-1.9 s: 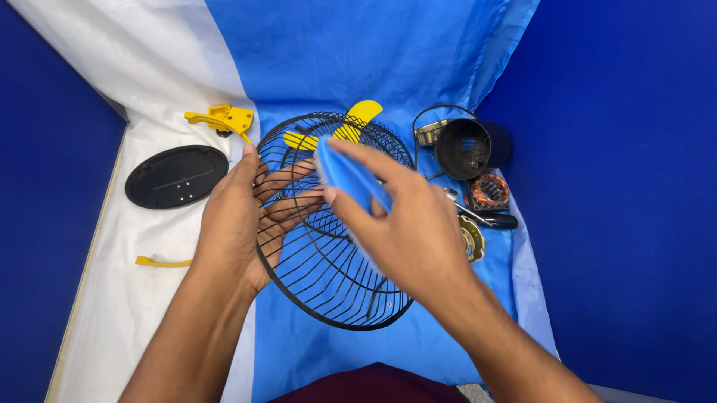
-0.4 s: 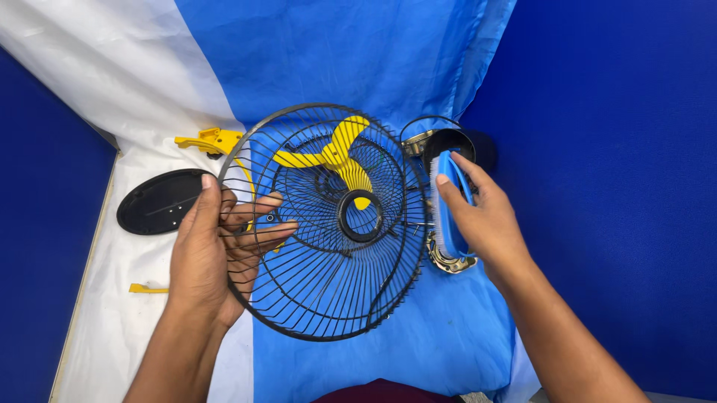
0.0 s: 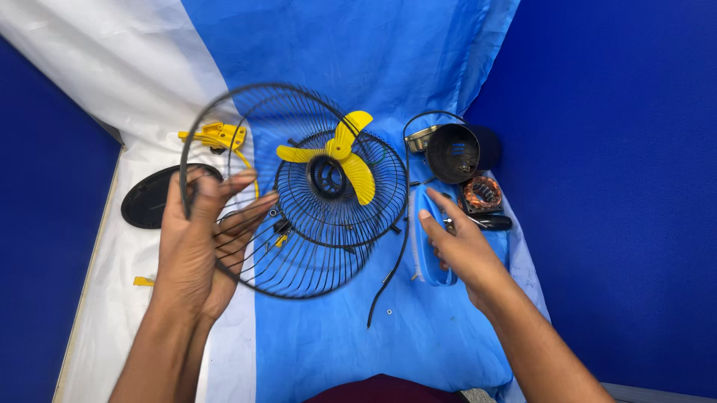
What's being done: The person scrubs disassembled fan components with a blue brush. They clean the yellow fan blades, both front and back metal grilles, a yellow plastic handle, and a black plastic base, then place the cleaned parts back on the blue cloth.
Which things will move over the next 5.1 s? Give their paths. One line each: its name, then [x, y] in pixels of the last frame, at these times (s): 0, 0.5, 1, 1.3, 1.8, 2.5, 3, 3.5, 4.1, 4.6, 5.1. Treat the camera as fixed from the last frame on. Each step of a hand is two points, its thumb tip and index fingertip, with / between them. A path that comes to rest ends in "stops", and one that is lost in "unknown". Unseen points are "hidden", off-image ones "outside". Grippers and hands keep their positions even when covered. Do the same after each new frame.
blue scrub brush: [429, 235] [453, 230] [432, 244] [425, 246] [430, 241] [391, 197] [417, 137] [421, 244] [476, 137] [437, 168] [378, 135]
black wire fan grille: [280, 193] [346, 175] [354, 174] stops
curved yellow plastic handle: [257, 196] [257, 196] [257, 196] [254, 211] [235, 160] [436, 191] [425, 206] [411, 89] [455, 111] [444, 224] [455, 88]
small flat yellow bracket plate: [231, 135] [231, 135] [231, 135] [231, 135] [206, 137] [407, 99] hidden hidden [443, 306] stops
left hand: [208, 178]/[216, 180] [328, 214]/[352, 202] [258, 245]/[226, 207] [243, 267]/[231, 239] [235, 213]/[224, 201] [376, 264]/[383, 231] [383, 270]/[389, 254] [316, 158]/[320, 150] [395, 149]/[390, 126] [362, 168]/[378, 158] [338, 147]/[362, 136]
right hand: [419, 215]/[427, 193] [451, 214]/[466, 188] [428, 233]/[443, 204] [420, 235]/[436, 203] [426, 229]/[442, 195] [443, 148]/[398, 155] [462, 103]/[443, 99] [416, 211]/[402, 189] [455, 141]/[490, 68] [419, 155]/[418, 103] [379, 162]/[408, 89]

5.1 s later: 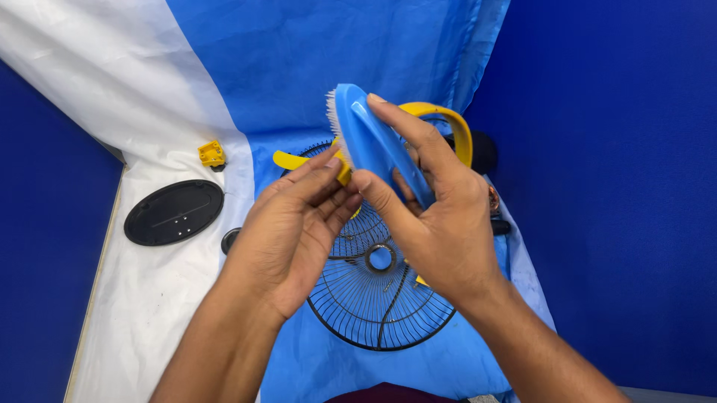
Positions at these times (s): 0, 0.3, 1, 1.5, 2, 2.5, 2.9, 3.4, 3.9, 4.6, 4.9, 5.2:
blue scrub brush: [372, 148] [416, 119] [366, 161] [344, 206] [365, 239] [403, 222] [419, 218] [422, 222] [427, 220] [457, 203] [457, 198] [453, 204]
black wire fan grille: [381, 266] [381, 266] [381, 266] [381, 266] [381, 266] [381, 266] [398, 300] [384, 295] [371, 287] [377, 305] stops
curved yellow plastic handle: [431, 110] [380, 116] [321, 277] [288, 368] [234, 258] [272, 266] [270, 276] [270, 276] [267, 296] [254, 116] [233, 117] [325, 178]
left hand: [335, 160]/[358, 148] [328, 160]/[353, 144] [332, 163]/[348, 156] [304, 183]/[324, 178] [316, 182]/[338, 186] [371, 200]/[349, 192] [395, 261]/[386, 229] [337, 232]/[335, 201] [303, 209]/[295, 192] [269, 114]/[267, 88] outside [309, 115]/[302, 93]
right hand: [374, 173]/[399, 103] [395, 129]/[435, 66] [365, 174]/[372, 114] [336, 208]/[341, 162] [356, 234]/[355, 191] [402, 217]/[404, 176] [420, 211]/[426, 174] [421, 212]/[426, 179] [430, 207]/[433, 176] [461, 178]/[454, 185] [465, 171]/[456, 194] [456, 177]/[450, 193]

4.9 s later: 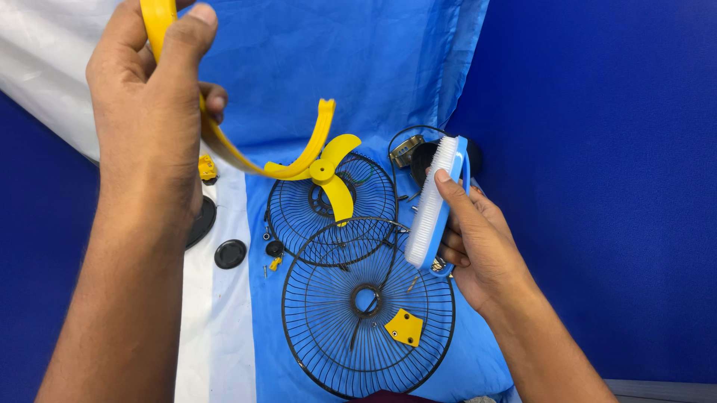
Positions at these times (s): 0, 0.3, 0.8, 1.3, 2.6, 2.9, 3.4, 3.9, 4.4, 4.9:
blue scrub brush: [437, 201] [433, 207] [368, 181] [357, 167] [342, 207] [333, 199] [414, 146] [340, 265] [342, 267] [329, 216]
curved yellow plastic handle: [213, 134] [307, 188] [337, 206] [327, 200] [299, 206] [288, 211] [283, 291] [407, 236] [396, 231] [427, 195]
left hand: [199, 23]/[203, 16] [290, 129]/[284, 108] [335, 185]/[344, 173] [325, 171]/[342, 188] [196, 102]/[236, 81] [126, 100]/[192, 133] [120, 113]/[165, 164] [267, 177]/[292, 222] [278, 172]/[310, 194] [274, 178]/[271, 137]
right hand: [442, 175]/[437, 198] [434, 181]/[430, 197] [374, 159]/[372, 132] [371, 139]/[361, 121] [329, 192]/[333, 163] [315, 202]/[326, 159] [406, 164]/[411, 125] [325, 246]/[327, 223] [320, 245]/[315, 233] [341, 172]/[344, 197]

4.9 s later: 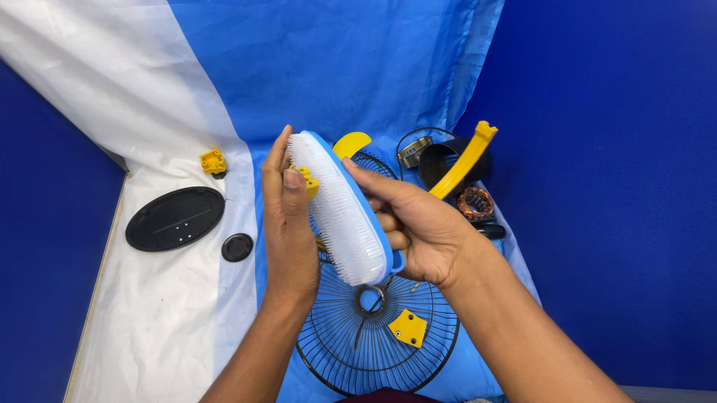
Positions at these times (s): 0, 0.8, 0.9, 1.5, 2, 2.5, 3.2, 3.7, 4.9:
blue scrub brush: [342, 208] [401, 219] [414, 187] [343, 260] [330, 215] [313, 243] [342, 203] [427, 195] [439, 168]
curved yellow plastic handle: [444, 188] [322, 267] [323, 260] [385, 192] [390, 179] [368, 176] [362, 186] [312, 121] [358, 140]
left hand: [292, 167]/[288, 128] [263, 142]/[284, 211] [265, 139]/[299, 205] [286, 188]/[305, 223] [290, 202]/[279, 220] [296, 200]/[319, 193] [300, 224]/[311, 242] [224, 212]/[252, 245] [268, 244]/[303, 250]
right hand: [356, 166]/[357, 190] [400, 234]/[402, 207] [410, 203]/[412, 173] [333, 217]/[314, 203] [326, 197]/[323, 171] [304, 243]/[291, 198] [330, 193]/[337, 164] [429, 169]/[426, 185] [490, 160]/[458, 142]

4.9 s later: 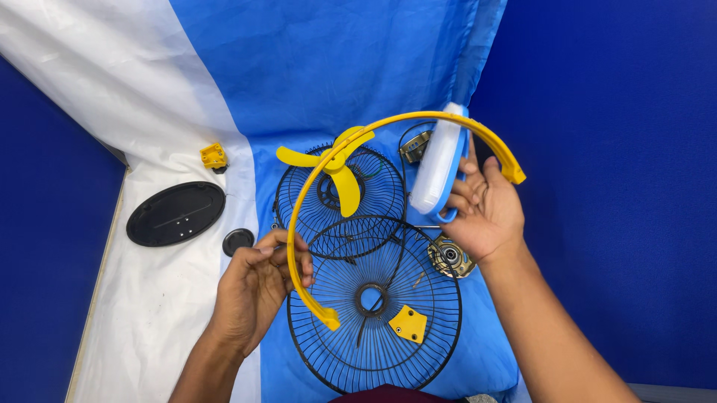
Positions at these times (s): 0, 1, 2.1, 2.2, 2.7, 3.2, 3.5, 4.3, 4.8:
blue scrub brush: [441, 162] [444, 107] [420, 202] [416, 180] [458, 229] [458, 229] [458, 229] [457, 221] [433, 233]
curved yellow plastic handle: [358, 134] [327, 280] [276, 287] [287, 299] [280, 270] [335, 180] [407, 111] [429, 190] [429, 190]
left hand: [267, 240]/[303, 246] [365, 164]/[387, 160] [175, 129]/[210, 167] [185, 136]/[215, 173] [169, 146]/[197, 164] [243, 196]/[267, 205] [257, 222]/[269, 222] [265, 243]/[266, 242] [252, 248]/[253, 248]
right hand: [494, 154]/[461, 136] [452, 91]/[458, 45] [408, 191]/[415, 152] [405, 198]/[416, 153] [317, 260]/[307, 230] [374, 216]/[365, 184] [416, 144]/[414, 113] [445, 243]/[473, 213] [428, 236]/[443, 227]

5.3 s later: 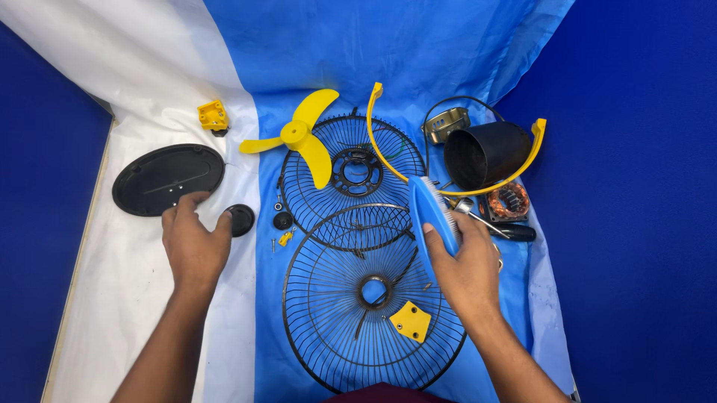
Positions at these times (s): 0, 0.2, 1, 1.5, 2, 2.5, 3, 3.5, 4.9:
blue scrub brush: [432, 224] [411, 227] [408, 231] [432, 236] [413, 203] [429, 170] [388, 169] [365, 214] [380, 233]
black oval plastic base: [168, 179] [170, 177] [226, 167] [259, 212] [346, 226] [381, 240] [373, 238] [338, 218] [381, 215]
left hand: [229, 217]/[206, 197] [227, 203]/[213, 178] [236, 181]/[219, 172] [242, 174]/[264, 182] [295, 190]/[327, 175] [306, 186]/[346, 161] [302, 186]/[354, 162] [267, 177]/[315, 147] [322, 199]/[345, 182]
right hand: [429, 229]/[447, 213] [411, 229]/[426, 205] [412, 232]/[419, 205] [465, 208]/[414, 215] [385, 219]/[419, 157] [402, 186]/[432, 123] [370, 194]/[398, 120] [357, 239]/[379, 164] [364, 266]/[383, 207]

